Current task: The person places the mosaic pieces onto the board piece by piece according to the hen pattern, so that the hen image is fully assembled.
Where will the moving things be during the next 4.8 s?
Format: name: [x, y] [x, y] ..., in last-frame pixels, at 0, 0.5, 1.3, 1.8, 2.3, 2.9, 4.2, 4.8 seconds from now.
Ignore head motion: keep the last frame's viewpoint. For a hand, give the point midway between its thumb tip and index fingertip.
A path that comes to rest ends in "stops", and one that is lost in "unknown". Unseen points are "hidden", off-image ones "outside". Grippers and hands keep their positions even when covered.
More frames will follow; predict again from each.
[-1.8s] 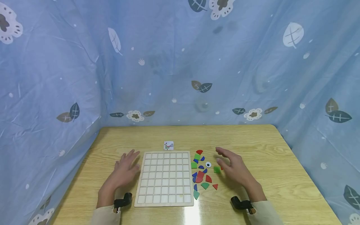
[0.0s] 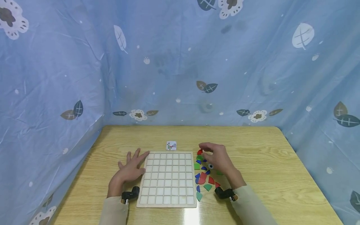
red quarter-circle tile: [200, 152] [178, 157] [156, 162] stops
right hand: [201, 151] [179, 155] [156, 160] [155, 160] [154, 162] [174, 168] [211, 165] [213, 168]

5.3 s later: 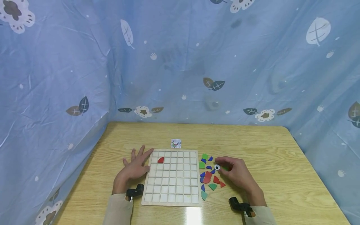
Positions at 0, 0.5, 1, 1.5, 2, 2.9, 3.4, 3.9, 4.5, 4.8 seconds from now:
white eye tile: [217, 167] [216, 167] [211, 164] [197, 161] [180, 160] [161, 164] [159, 166] stops
right hand: [218, 167] [217, 167] [212, 164] [197, 161] [180, 161] [160, 163] [157, 166] [156, 167] [158, 169] [168, 173]

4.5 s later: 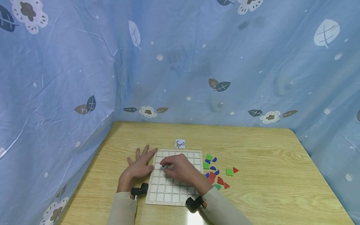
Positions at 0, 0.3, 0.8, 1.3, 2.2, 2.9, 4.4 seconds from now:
small red triangle tile: [227, 186] [227, 186] hidden hidden [226, 186] [227, 186] [178, 164]
right hand: [163, 169] [173, 173] [205, 179] [225, 182] [226, 185] [227, 187] [177, 164]

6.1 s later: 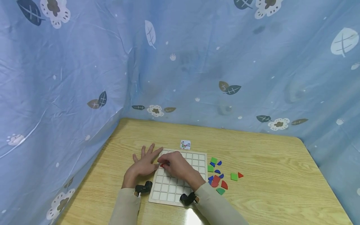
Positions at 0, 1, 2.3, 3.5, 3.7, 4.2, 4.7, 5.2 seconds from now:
green square tile: [234, 177] [234, 177] [234, 177] [235, 177] [235, 176] [218, 173] [197, 170] [181, 168]
right hand: [160, 165] [190, 166] [242, 180] [237, 177] [238, 176] [220, 173] [200, 170] [183, 169]

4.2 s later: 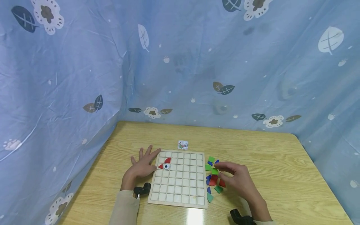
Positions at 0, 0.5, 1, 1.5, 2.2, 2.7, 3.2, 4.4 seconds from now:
green square tile: [215, 171] [194, 169] [179, 169] [168, 170] [166, 172] stops
right hand: [218, 172] [197, 169] [181, 169] [170, 170] [166, 172] [165, 173] [164, 175] [218, 172]

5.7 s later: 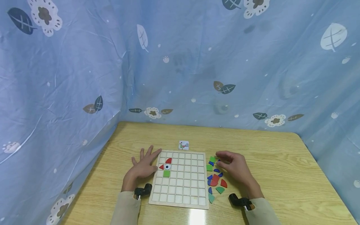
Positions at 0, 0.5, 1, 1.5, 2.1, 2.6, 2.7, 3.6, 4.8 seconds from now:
green square tile: [213, 159] [213, 159] [213, 160] [214, 160] [220, 169] [214, 174] [211, 174] [182, 178] [165, 181]
right hand: [218, 160] [215, 159] [215, 160] [217, 159] [223, 168] [217, 174] [214, 174] [184, 179] [165, 181]

